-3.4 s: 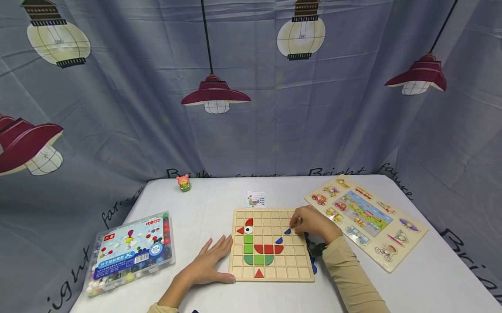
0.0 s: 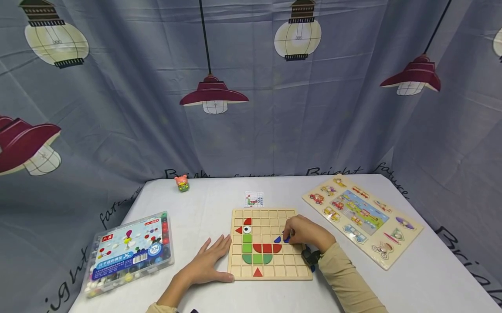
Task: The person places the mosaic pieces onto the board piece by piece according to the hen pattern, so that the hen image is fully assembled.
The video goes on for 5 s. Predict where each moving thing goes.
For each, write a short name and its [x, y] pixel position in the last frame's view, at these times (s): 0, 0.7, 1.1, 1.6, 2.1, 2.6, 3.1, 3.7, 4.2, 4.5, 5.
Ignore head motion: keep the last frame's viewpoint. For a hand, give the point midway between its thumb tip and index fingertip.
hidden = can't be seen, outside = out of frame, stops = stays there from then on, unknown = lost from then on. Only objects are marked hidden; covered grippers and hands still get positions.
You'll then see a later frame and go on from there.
blue half-round mosaic piece: [304, 233] [304, 233] [304, 233] [304, 231] [306, 231] [309, 232] [309, 233] [306, 234] [295, 241] [289, 248] [289, 250]
right hand: [292, 243] [302, 236] [309, 234] [307, 233] [312, 234] [315, 236] [315, 237] [312, 235] [300, 243] [294, 250] [294, 252]

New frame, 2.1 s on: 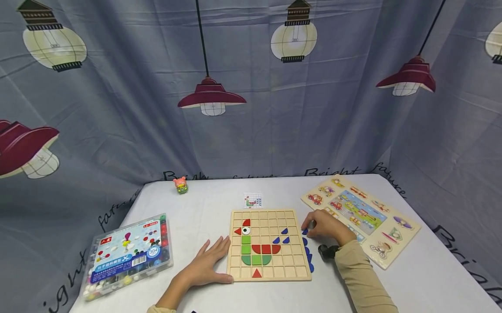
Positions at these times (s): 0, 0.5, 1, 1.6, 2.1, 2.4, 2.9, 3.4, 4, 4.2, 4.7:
blue half-round mosaic piece: [305, 231] [308, 233] [308, 234] [304, 234] [293, 242] [288, 248] stops
right hand: [311, 235] [314, 236] [314, 237] [310, 236] [299, 243] [293, 250] [293, 253] [291, 254] [302, 244] [310, 240] [310, 243]

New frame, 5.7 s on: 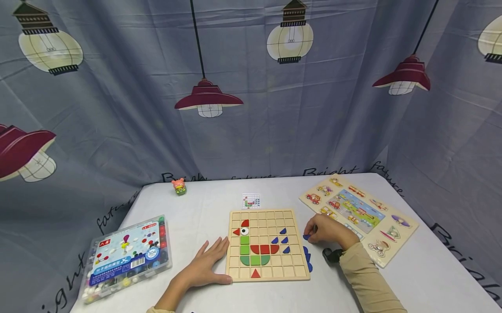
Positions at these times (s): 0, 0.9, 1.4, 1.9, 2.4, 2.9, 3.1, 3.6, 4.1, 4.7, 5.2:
blue half-round mosaic piece: [306, 237] [291, 226] [290, 230] stops
blue half-round mosaic piece: [308, 257] [308, 257] [308, 257] [308, 257] [308, 257] [308, 257] [308, 257] [311, 251] [314, 244] [314, 242] [303, 234]
right hand: [313, 241] [297, 229] [295, 233] [295, 234] [296, 233] [308, 246] [308, 252] [313, 246] [318, 246] [320, 246] [308, 238]

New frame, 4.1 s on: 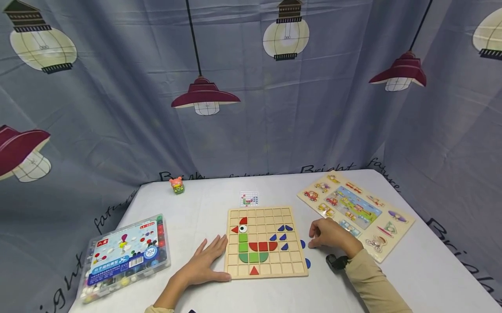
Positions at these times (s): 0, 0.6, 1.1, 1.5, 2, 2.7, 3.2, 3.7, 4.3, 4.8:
blue half-round mosaic piece: [312, 241] [312, 239] [301, 231] [291, 235] stops
right hand: [316, 243] [318, 243] [306, 235] [297, 238] [295, 240] [297, 238] [306, 245] [311, 243] [313, 247] [313, 247]

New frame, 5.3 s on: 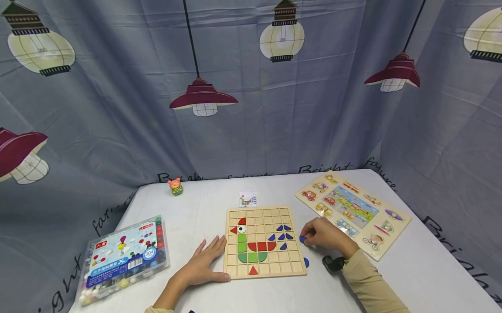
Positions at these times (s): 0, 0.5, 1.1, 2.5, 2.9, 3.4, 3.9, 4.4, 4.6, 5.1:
blue half-round mosaic piece: [303, 239] [293, 246] stops
right hand: [308, 242] [299, 249] [297, 249] [313, 263] [313, 264] [318, 261] stops

